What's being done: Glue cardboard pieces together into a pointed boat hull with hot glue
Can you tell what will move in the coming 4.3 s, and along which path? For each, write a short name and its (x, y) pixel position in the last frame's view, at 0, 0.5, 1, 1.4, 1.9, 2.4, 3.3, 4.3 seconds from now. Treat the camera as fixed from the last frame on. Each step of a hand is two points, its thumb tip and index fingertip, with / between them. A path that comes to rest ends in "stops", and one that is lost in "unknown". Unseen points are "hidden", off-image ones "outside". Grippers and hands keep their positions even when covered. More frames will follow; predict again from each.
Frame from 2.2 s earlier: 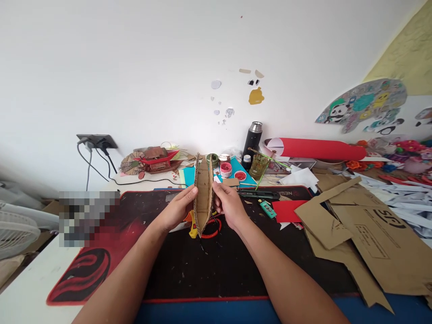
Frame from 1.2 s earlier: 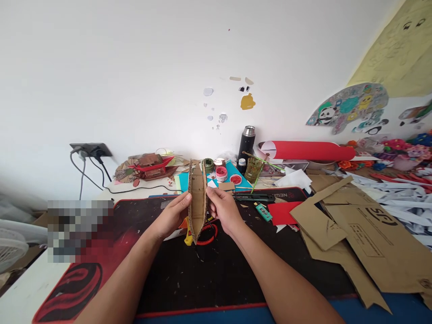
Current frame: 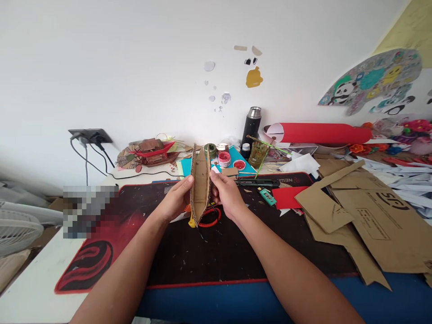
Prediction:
left hand: (195, 176)/(209, 179) (196, 175)/(212, 182) (192, 174)/(203, 173) (190, 175)/(204, 175) (191, 180)/(208, 186) (188, 170)/(202, 180) (188, 170)/(193, 170) (199, 185)/(202, 166)

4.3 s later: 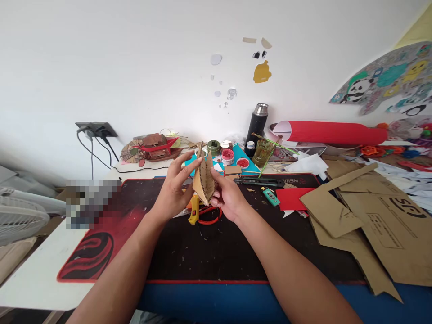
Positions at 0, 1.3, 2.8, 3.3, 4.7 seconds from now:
cardboard boat hull: (204, 178) (173, 173) (187, 180) (190, 184) (190, 187)
left hand: (201, 182)/(205, 162) (159, 153)/(183, 156) (180, 164)/(196, 165) (184, 165)/(201, 162) (185, 163)/(202, 164)
right hand: (208, 165)/(213, 185) (189, 183)/(193, 194) (191, 184)/(189, 186) (198, 176)/(202, 192) (195, 175)/(202, 194)

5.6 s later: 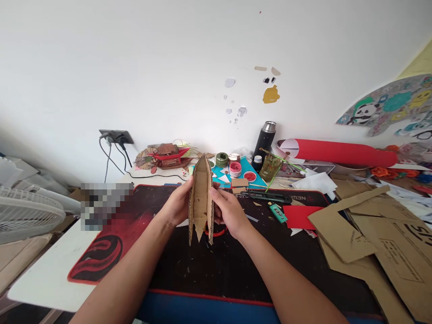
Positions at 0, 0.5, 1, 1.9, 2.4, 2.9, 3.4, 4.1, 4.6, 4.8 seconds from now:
cardboard boat hull: (201, 197) (200, 201) (194, 204) (192, 206) (193, 205) (201, 199) (198, 197) (196, 200) (195, 199) (194, 195)
left hand: (196, 176)/(214, 180) (189, 169)/(203, 172) (194, 175)/(195, 172) (195, 176)/(195, 175) (195, 174)/(199, 170) (191, 170)/(202, 172) (187, 168)/(199, 169) (187, 169)/(200, 172) (187, 169)/(200, 173) (184, 166)/(198, 171)
right hand: (208, 186)/(214, 205) (206, 188)/(211, 206) (197, 196)/(204, 210) (194, 200)/(200, 214) (196, 196)/(204, 212) (208, 187)/(212, 205) stops

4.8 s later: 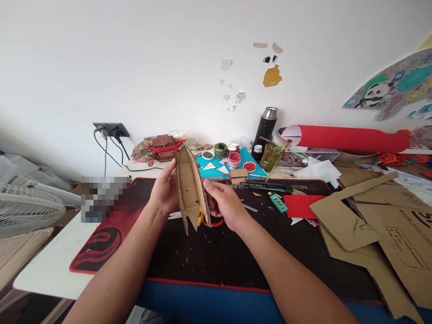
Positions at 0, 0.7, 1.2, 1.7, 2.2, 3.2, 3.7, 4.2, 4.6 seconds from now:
cardboard boat hull: (190, 186) (187, 164) (193, 162) (206, 186) (196, 207) stops
left hand: (179, 157)/(194, 162) (158, 154)/(161, 155) (184, 166)/(173, 141) (178, 204)/(190, 168) (205, 189)/(207, 177) (203, 185)/(205, 182) (200, 179)/(198, 177) (198, 179)/(197, 180) (199, 178)/(196, 183)
right hand: (202, 178)/(210, 198) (206, 175)/(202, 184) (221, 164)/(222, 185) (224, 168)/(230, 179) (205, 183)/(208, 194) (204, 183)/(204, 185) (203, 182)/(206, 187) stops

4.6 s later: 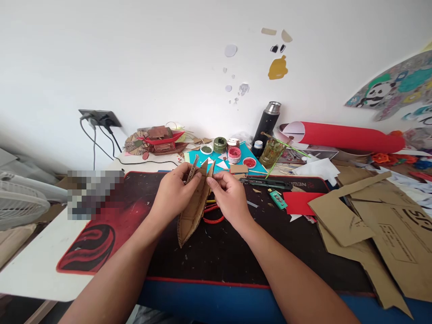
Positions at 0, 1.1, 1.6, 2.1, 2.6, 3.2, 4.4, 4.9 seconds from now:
cardboard boat hull: (194, 203) (191, 206) (191, 208) (193, 207) (199, 215) (199, 208) (199, 209) (197, 210)
left hand: (200, 173)/(197, 178) (200, 175)/(200, 183) (200, 174)/(203, 170) (204, 176)/(208, 179) (206, 177)/(207, 172) (201, 173)/(200, 169) (201, 171)/(203, 170) (203, 172)/(205, 174)

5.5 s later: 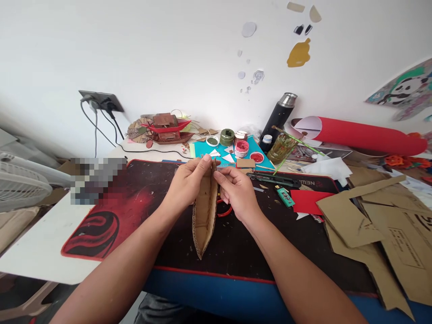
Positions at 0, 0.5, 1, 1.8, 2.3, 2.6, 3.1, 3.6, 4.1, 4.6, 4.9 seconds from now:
cardboard boat hull: (205, 208) (218, 207) (218, 207) (217, 195) (223, 199) (220, 201) (213, 211) (215, 212) (217, 210) (216, 208) (200, 201)
left hand: (215, 154)/(219, 169) (215, 157)/(220, 165) (218, 164)/(221, 167) (209, 160)/(206, 165) (207, 154)/(213, 159) (214, 160)/(207, 169) (218, 167)/(211, 176) (220, 168)/(210, 177) (221, 168)/(213, 175) (236, 189)/(227, 165) (216, 164)/(219, 157)
right hand: (213, 171)/(217, 180) (216, 167)/(220, 178) (216, 168)/(219, 177) (220, 163)/(215, 175) (220, 168)/(212, 171) (225, 165)/(215, 172) (226, 164)/(224, 174) (222, 168)/(224, 177) (222, 167)/(221, 174) (228, 159)/(227, 173) (236, 154)/(226, 167)

